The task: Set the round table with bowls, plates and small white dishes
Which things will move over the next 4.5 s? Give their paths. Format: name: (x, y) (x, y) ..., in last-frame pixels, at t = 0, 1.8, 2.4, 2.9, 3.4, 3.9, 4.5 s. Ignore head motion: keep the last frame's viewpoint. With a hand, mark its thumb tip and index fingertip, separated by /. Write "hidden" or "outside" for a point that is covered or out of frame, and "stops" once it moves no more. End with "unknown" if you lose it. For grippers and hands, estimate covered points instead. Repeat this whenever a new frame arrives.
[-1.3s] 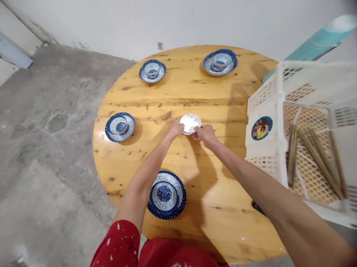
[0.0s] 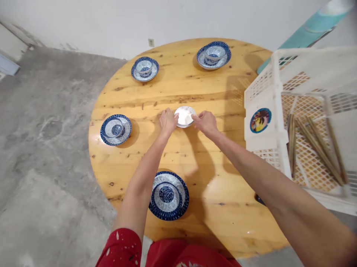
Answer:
small white dish: (185, 116) (185, 110) (186, 105) (210, 162) (215, 215) (208, 203) (205, 211)
left hand: (176, 114)/(172, 113) (174, 111)/(174, 108) (174, 103)/(176, 100) (193, 153)/(193, 153) (202, 216)/(203, 218) (198, 208)/(200, 212) (196, 217)/(197, 221)

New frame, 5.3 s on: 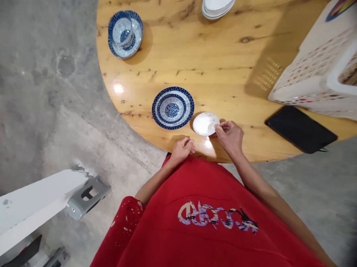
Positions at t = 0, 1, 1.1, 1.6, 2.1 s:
left hand: (193, 141)/(192, 145) (173, 156)/(175, 158) (175, 157)/(177, 159) (147, 155)/(150, 155) (114, 156)/(117, 158)
right hand: (216, 125)/(219, 128) (237, 127)/(237, 131) (237, 131)/(238, 135) (205, 159)/(204, 160) (195, 142)/(196, 143)

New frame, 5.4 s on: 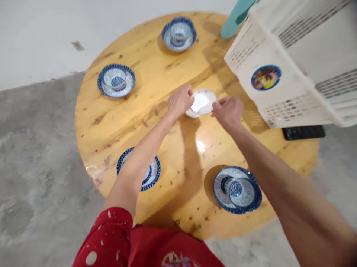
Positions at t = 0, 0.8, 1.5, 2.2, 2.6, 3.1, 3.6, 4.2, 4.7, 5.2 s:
small white dish: (203, 101) (186, 222) (178, 212) (159, 198) (157, 198) (159, 193) (164, 186) (168, 185) (166, 188) (164, 191)
left hand: (190, 96)/(193, 95) (174, 223)/(176, 223) (169, 212)/(168, 211) (128, 176)/(128, 177) (127, 173)/(128, 176) (128, 171)/(128, 173) (150, 191)/(149, 196) (157, 186)/(156, 195) (156, 187)/(154, 195) (135, 199)/(131, 205)
right hand: (218, 104)/(212, 109) (197, 220)/(197, 221) (190, 215)/(188, 216) (168, 209)/(166, 209) (166, 207)/(163, 210) (167, 204)/(165, 202) (171, 196)/(168, 195) (175, 193)/(172, 193) (175, 194)/(172, 197) (182, 205)/(179, 208)

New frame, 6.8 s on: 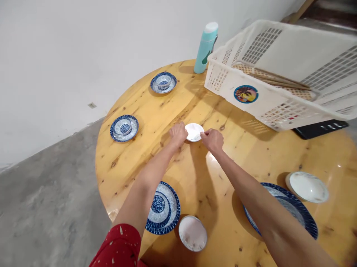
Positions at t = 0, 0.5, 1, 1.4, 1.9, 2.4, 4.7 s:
small white dish: (194, 132) (204, 132) (163, 192) (87, 224) (96, 184) (120, 157) (127, 150)
left hand: (185, 131)/(187, 128) (191, 128)/(193, 130) (156, 184)/(157, 183) (86, 217)/(93, 214) (95, 177)/(102, 177) (117, 156)/(119, 157) (123, 136)/(121, 137)
right hand: (203, 134)/(202, 137) (211, 137)/(213, 138) unknown

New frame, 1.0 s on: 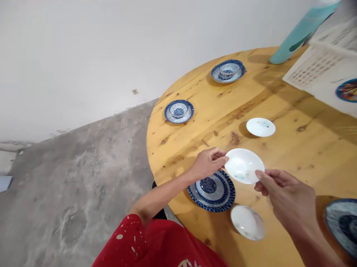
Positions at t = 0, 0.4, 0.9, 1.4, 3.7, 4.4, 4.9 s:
small white dish: (244, 165) (150, 176) (152, 150) (172, 133) (175, 127) (176, 128) (175, 125)
blue patterned plate with glass bowl: (179, 111) (179, 111) (179, 111) (179, 111) (179, 104) stops
left hand: (229, 159)/(226, 160) (149, 172)/(152, 172) (150, 146)/(155, 147) (167, 133)/(169, 135) (173, 117)/(172, 117) (174, 117)/(172, 118) (171, 123)/(169, 125)

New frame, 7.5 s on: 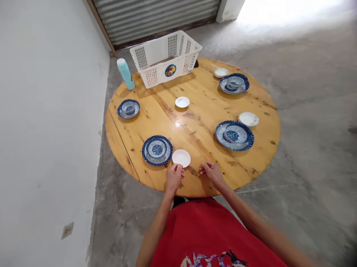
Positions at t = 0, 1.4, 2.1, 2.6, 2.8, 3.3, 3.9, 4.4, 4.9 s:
small white dish: (182, 102) hidden (133, 130) (134, 128) (134, 128) (135, 128) (136, 128) (133, 127) (133, 127)

